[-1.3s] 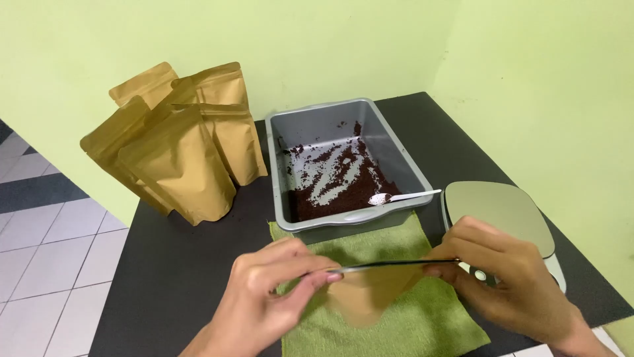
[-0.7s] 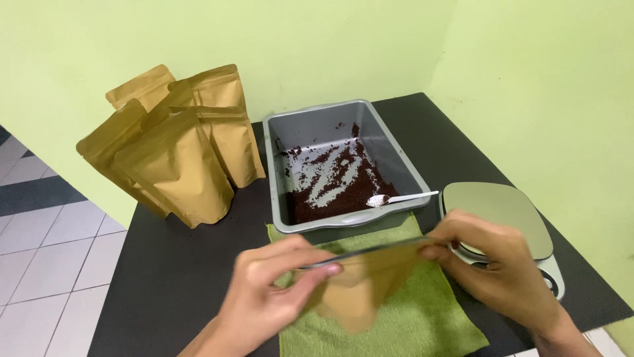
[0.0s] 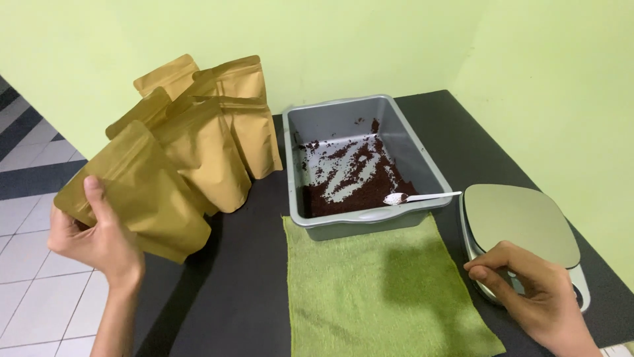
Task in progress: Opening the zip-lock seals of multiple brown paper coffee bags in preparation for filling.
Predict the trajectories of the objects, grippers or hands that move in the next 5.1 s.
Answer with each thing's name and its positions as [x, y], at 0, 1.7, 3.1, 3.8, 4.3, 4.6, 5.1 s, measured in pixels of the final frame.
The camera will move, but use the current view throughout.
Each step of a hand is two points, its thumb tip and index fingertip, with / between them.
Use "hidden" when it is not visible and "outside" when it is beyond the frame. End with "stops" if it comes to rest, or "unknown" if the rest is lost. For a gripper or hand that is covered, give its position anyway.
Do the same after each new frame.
brown paper coffee bag: [139, 198] [158, 192] stops
brown paper coffee bag: [253, 137] hidden [384, 281] [404, 290] [392, 294] [424, 278] [438, 276]
left hand: [87, 177]/[101, 213] outside [395, 248]/[387, 258] [399, 273]/[370, 279] [385, 254]/[367, 271] [398, 280]/[363, 296] [410, 285]/[381, 297]

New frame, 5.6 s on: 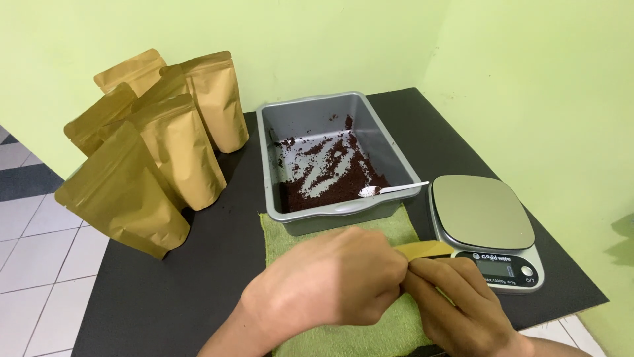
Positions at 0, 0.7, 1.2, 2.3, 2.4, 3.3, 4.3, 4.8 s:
brown paper coffee bag: [414, 254] [401, 266] [393, 269] [389, 193] [382, 196] [327, 49] [358, 71] [352, 73]
left hand: [385, 279]/[350, 291] [365, 286]/[334, 295] [357, 264]/[329, 283] [371, 229]/[389, 110] [360, 238]/[394, 131] [369, 47]/[249, 7] [359, 115]/[329, 84] [367, 107]/[340, 81]
right hand: [427, 279]/[404, 275] [401, 299]/[388, 290] [407, 291]/[395, 290] [452, 132]/[439, 147] [446, 117]/[433, 140] [380, 63]/[346, 84] [351, 55]/[388, 11] [343, 67]/[381, 2]

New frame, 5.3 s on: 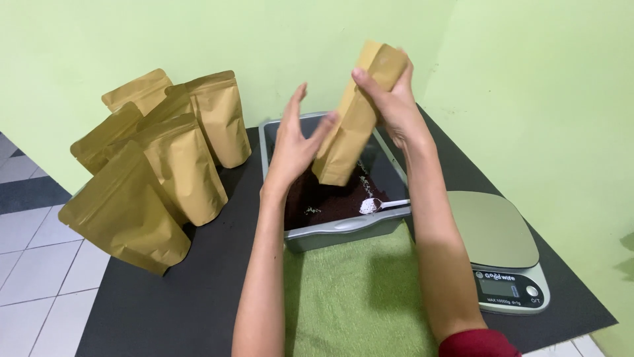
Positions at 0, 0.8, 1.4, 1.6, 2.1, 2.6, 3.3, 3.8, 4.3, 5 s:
brown paper coffee bag: [357, 114] [372, 104] [367, 110] [353, 112] [321, 104] [312, 118] [431, 113] [415, 115] stops
brown paper coffee bag: [185, 170] [185, 170] [185, 170] [185, 170] [185, 170] [185, 170] [185, 170] [193, 146] [336, 193] [361, 262]
left hand: [336, 120]/[304, 85] [282, 171]/[276, 142] [286, 162]/[281, 135] [300, 136]/[286, 117] [355, 160]/[306, 64] [333, 121]/[347, 71] [190, 111]/[162, 68] [147, 121]/[164, 110] [271, 110]/[293, 98] [388, 221]/[371, 233]
right hand: [350, 78]/[403, 38] [358, 72]/[415, 43] [354, 74]/[404, 50] [355, 72]/[409, 43] [311, 119]/[353, 21] [372, 79]/[374, 88] [440, 143]/[443, 143] [429, 152]/[441, 148] [510, 197]/[501, 198] [400, 243]/[396, 203]

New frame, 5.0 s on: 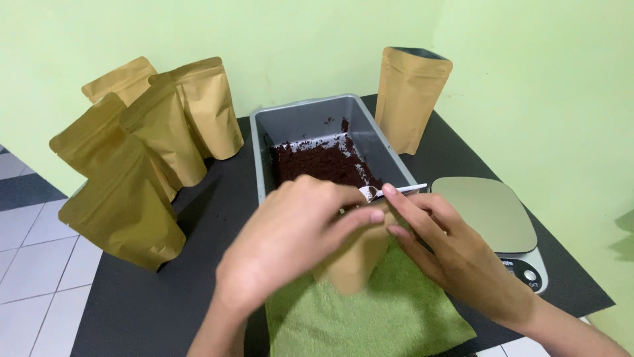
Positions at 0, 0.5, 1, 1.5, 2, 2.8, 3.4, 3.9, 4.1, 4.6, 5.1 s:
brown paper coffee bag: [355, 253] [347, 251] [348, 253] [355, 261] [358, 272] [355, 258] [366, 247] [397, 197] [394, 161] [359, 75] [392, 90]
left hand: [381, 212]/[364, 224] [369, 214]/[356, 237] [371, 213]/[337, 244] [383, 232]/[342, 251] [372, 238]/[339, 239] [357, 229]/[338, 242] [353, 186]/[349, 206] [394, 290]/[418, 113] [410, 208]/[399, 124] [393, 90]/[348, 52] [355, 151]/[308, 79]
right hand: [393, 233]/[389, 193] [383, 229]/[382, 208] [389, 228]/[387, 214] [393, 238]/[388, 229] [410, 236]/[394, 240] [399, 255]/[392, 246] [402, 227]/[405, 242] [477, 90]/[458, 123] [492, 51]/[465, 68] [422, 100]/[367, 116] [437, 52]/[456, 41]

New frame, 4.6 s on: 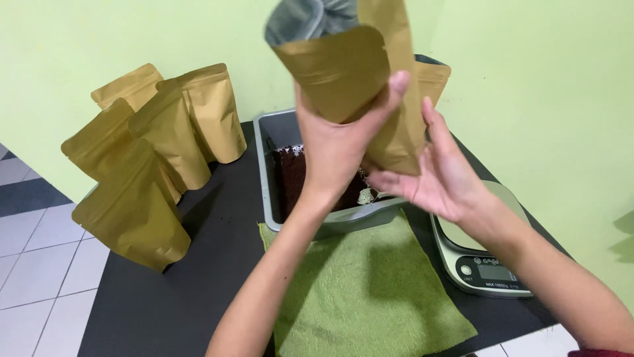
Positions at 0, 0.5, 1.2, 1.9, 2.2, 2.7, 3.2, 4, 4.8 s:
brown paper coffee bag: [362, 79] [392, 94] [319, 92] [318, 98] [335, 95] [352, 99] [352, 95] [357, 97] [330, 109]
left hand: [395, 93]/[350, 57] [356, 154]/[310, 84] [334, 135]/[310, 110] [324, 146]/[298, 99] [326, 122]/[274, 79] [317, 119]/[280, 86] [333, 132]/[294, 92] [341, 133]/[296, 84] [296, 125]/[313, 82]
right hand: [423, 103]/[369, 119] [436, 57]/[454, 46] [302, 74]/[330, 24] [314, 116]/[344, 19] [329, 75]/[376, 20] [344, 65]/[396, 31] [339, 67]/[384, 25] [344, 61]/[395, 28] [353, 75]/[347, 60]

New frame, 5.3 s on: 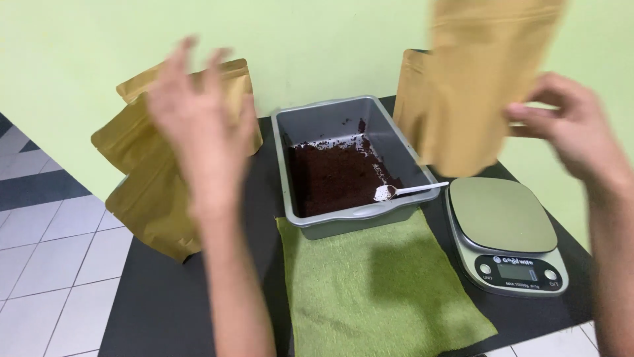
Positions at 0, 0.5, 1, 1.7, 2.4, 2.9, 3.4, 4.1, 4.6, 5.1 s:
brown paper coffee bag: [154, 206] [154, 206] [175, 196] [419, 278] [424, 279] [434, 306] [422, 277] [433, 212] [431, 199] [393, 101]
brown paper coffee bag: [480, 79] [485, 105] stops
left hand: [251, 100]/[227, 56] [167, 174]/[144, 150] [161, 165]/[154, 189] [418, 236]/[407, 247] [458, 236]/[414, 252] [455, 281]/[424, 280] [411, 241]/[398, 245] [430, 276]/[470, 118] [435, 231]/[462, 127] [429, 109]/[357, 61]
right hand: [508, 110]/[520, 109] [487, 128]/[495, 130] [505, 140]/[510, 130] [461, 234]/[460, 204] [463, 242]/[474, 238] [502, 292]/[476, 282] [476, 268]/[462, 274] [484, 166]/[486, 168] [495, 125]/[499, 160] [448, 156]/[417, 132]

